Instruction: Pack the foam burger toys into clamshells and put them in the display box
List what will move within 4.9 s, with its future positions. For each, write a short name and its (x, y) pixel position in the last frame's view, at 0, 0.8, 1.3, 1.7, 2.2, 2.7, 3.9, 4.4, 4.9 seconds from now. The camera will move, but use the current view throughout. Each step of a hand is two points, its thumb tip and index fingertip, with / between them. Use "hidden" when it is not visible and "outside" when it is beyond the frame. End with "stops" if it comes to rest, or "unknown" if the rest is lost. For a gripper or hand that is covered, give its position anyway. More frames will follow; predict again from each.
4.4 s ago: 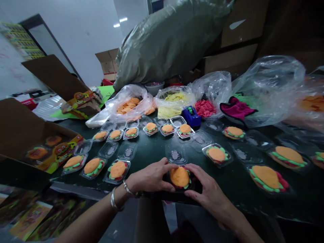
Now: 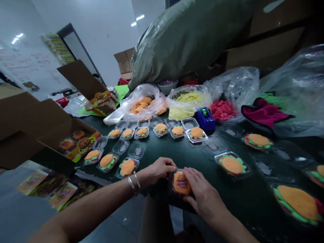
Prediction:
foam burger in clear clamshell: (181, 183) (183, 183) (188, 186) (195, 177) (189, 198) (189, 181) outside (195, 214) (188, 192)
left hand: (180, 170)/(177, 172) (178, 177)/(176, 172) (182, 175)/(181, 171) (184, 179)/(180, 179) (184, 189)/(184, 172) (182, 172)/(185, 169) (200, 237)/(206, 230) (182, 199)/(189, 192) (178, 173)/(186, 171)
right hand: (191, 195)/(182, 172) (197, 190)/(198, 171) (198, 174)/(201, 176) (212, 176)/(212, 175) (204, 186)/(204, 184) (201, 194)/(206, 207) outside (209, 202)/(206, 207) (197, 175)/(202, 185)

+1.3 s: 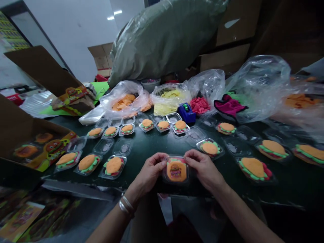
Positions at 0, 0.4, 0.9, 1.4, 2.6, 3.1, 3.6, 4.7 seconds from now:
foam burger in clear clamshell: (176, 171) (181, 162) (178, 180) (177, 166) (200, 230) (183, 192) (176, 175) outside
left hand: (170, 162)/(168, 160) (172, 165)/(168, 168) (173, 172)/(171, 161) (170, 158)/(172, 157) (189, 211)/(193, 205) (171, 182)/(177, 177) (167, 159)/(173, 159) outside
right hand: (184, 158)/(186, 160) (195, 157)/(195, 158) (190, 166)/(189, 167) (187, 174)/(192, 186) (211, 215)/(217, 238) (194, 179)/(192, 185) (183, 158)/(188, 167) outside

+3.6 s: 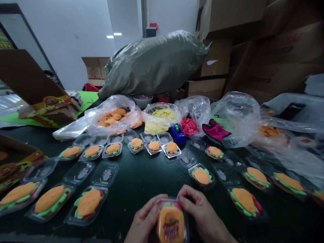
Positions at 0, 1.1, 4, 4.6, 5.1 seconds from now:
foam burger in clear clamshell: (172, 222) outside hidden (158, 211) (173, 232)
left hand: (160, 199)/(167, 195) outside unknown
right hand: (179, 198)/(184, 207) outside unknown

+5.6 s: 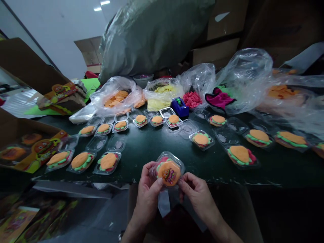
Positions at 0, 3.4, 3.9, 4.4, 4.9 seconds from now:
foam burger in clear clamshell: (169, 172) (17, 146) hidden hidden hidden
foam burger in clear clamshell: (201, 140) hidden hidden (197, 138) (184, 156)
left hand: (162, 176)/(157, 165) (38, 136)/(37, 135) unknown

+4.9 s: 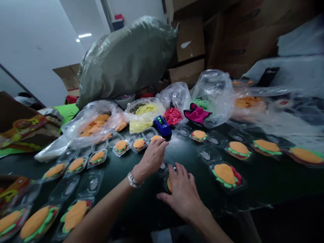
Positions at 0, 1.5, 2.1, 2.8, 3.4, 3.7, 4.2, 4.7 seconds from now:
foam burger in clear clamshell: (175, 183) (176, 197) (172, 198) (171, 195) (170, 197) (172, 200) (173, 203) outside
left hand: (161, 151)/(168, 145) (166, 209)/(178, 193) (173, 217)/(169, 184) (171, 215)/(168, 182) (166, 213)/(163, 177) (168, 184)/(167, 186) (168, 187)/(167, 190) outside
right hand: (165, 194)/(172, 166) (179, 212)/(180, 178) (184, 212)/(170, 184) (183, 205)/(168, 184) (180, 208)/(170, 186) (180, 208)/(172, 187) (181, 209)/(174, 191) outside

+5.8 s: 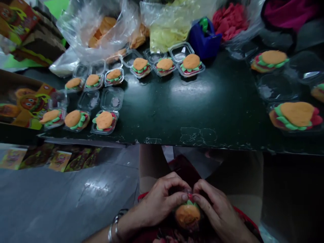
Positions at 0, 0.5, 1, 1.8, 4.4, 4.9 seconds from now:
foam burger in clear clamshell: (188, 213) (183, 219) (180, 212) (187, 207) hidden hidden
left hand: (189, 197)/(192, 196) (184, 201)/(189, 209) (181, 195)/(184, 199) (185, 190)/(188, 198) unknown
right hand: (193, 193)/(195, 204) (191, 202)/(190, 211) (186, 193)/(188, 203) (193, 192)/(191, 198) (206, 20)/(206, 26) (206, 32)/(205, 36)

